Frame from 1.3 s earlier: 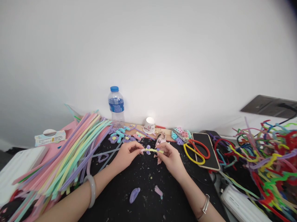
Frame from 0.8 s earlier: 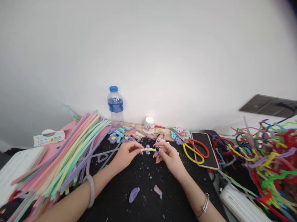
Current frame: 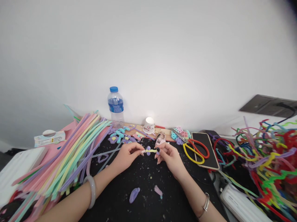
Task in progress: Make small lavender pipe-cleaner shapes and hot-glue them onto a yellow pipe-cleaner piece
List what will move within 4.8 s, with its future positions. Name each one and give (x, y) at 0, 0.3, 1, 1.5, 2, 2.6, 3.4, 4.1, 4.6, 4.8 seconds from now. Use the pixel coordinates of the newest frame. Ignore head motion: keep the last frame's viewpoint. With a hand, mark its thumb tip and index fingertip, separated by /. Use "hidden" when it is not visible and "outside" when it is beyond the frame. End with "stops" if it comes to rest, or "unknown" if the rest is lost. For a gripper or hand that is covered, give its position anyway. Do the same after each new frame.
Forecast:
right hand: (157, 148)/(157, 149) (157, 150)/(155, 143) (157, 153)/(153, 144) (157, 153)/(153, 146) (158, 152)/(154, 147) (158, 152)/(154, 148) (158, 153)/(154, 147) (160, 146)/(155, 143) (157, 149)/(157, 152) (157, 149)/(156, 148)

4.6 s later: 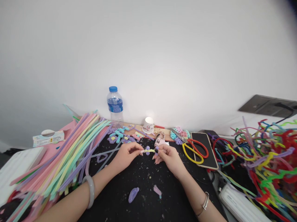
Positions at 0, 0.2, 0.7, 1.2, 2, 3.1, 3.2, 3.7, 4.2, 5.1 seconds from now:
yellow pipe-cleaner piece with lavender shapes: (151, 150) (151, 150) (153, 151) (146, 155) (145, 158) (146, 163) (147, 162) (147, 162) (147, 164) (146, 159)
left hand: (142, 150)/(143, 152) (142, 150)/(143, 151) (146, 154)/(144, 150) (146, 156)/(147, 151) (148, 156)/(147, 156) (148, 161)/(147, 162) (149, 161)/(147, 161) (147, 155)/(146, 161) (147, 156)/(145, 163) (146, 154)/(147, 157)
right hand: (156, 149)/(156, 152) (156, 149)/(156, 148) (157, 149)/(157, 145) (150, 156)/(152, 149) (150, 155)/(150, 156) (149, 155)/(150, 157) (150, 155)/(151, 157) (150, 155)/(151, 157) (149, 156)/(150, 159) (151, 153)/(152, 152)

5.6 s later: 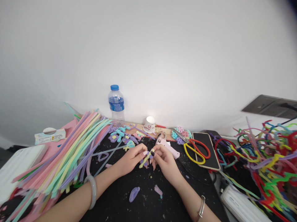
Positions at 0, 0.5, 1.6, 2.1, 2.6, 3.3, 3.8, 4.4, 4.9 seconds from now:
yellow pipe-cleaner piece with lavender shapes: (146, 158) (145, 155) (142, 147) stops
left hand: (147, 152)/(147, 156) (146, 149)/(146, 154) (142, 143)/(140, 148) stops
right hand: (152, 152)/(153, 152) (157, 150)/(156, 148) (162, 150)/(162, 154) (160, 152)/(162, 157) (159, 151)/(165, 162) (160, 151)/(166, 164) (159, 152)/(166, 165) (160, 152)/(166, 164) (162, 151)/(165, 158)

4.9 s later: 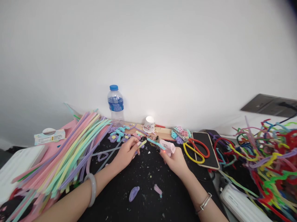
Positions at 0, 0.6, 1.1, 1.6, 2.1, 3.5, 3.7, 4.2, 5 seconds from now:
yellow pipe-cleaner piece with lavender shapes: (141, 146) (143, 151) (145, 155) (145, 157) (144, 159) (144, 159) (144, 159) (144, 159) (150, 147)
left hand: (140, 142)/(139, 147) (144, 145)/(142, 150) (147, 150)/(145, 154) (147, 151)/(145, 156) (148, 152)/(146, 157) (148, 153)/(146, 158) (148, 153)/(146, 158) (148, 154)/(146, 158) (146, 147)/(147, 147)
right hand: (161, 150)/(164, 157) (163, 148)/(164, 139) (153, 154)/(152, 159) (153, 155)/(152, 160) (153, 156)/(151, 161) (153, 156)/(150, 162) (152, 157)/(151, 162) (153, 157)/(151, 162) (158, 148)/(157, 153)

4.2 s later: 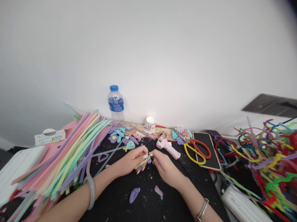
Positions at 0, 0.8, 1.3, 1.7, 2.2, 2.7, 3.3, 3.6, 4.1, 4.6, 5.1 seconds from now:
yellow pipe-cleaner piece with lavender shapes: (145, 160) (151, 148) (149, 146) (149, 147) (149, 148) (149, 148) (148, 155) stops
left hand: (149, 155)/(147, 159) (147, 148)/(148, 148) (143, 144)/(144, 146) (146, 149)/(145, 145) (147, 150)/(145, 146) (148, 153)/(146, 146) (148, 155)/(149, 156) stops
right hand: (154, 158)/(152, 163) (159, 149)/(158, 154) (161, 150)/(159, 151) (159, 149)/(159, 153) (160, 148)/(159, 152) (159, 149)/(159, 153) (155, 153)/(154, 153) (155, 156)/(151, 156) (155, 155)/(151, 154) (154, 153)/(152, 156) (155, 154)/(152, 158)

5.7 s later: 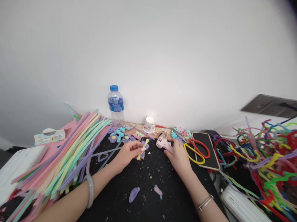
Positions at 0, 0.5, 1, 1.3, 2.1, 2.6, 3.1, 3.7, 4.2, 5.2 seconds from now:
pink hot glue gun: (166, 145) (173, 142) (171, 146) stops
right hand: (168, 149)/(170, 141) (165, 147)/(164, 147) (165, 151)/(164, 152) (164, 151)/(164, 155) (164, 150)/(166, 155) (164, 150)/(166, 157) (165, 150)/(163, 155) (165, 150)/(166, 158) (164, 150)/(166, 155) (163, 151)/(165, 156)

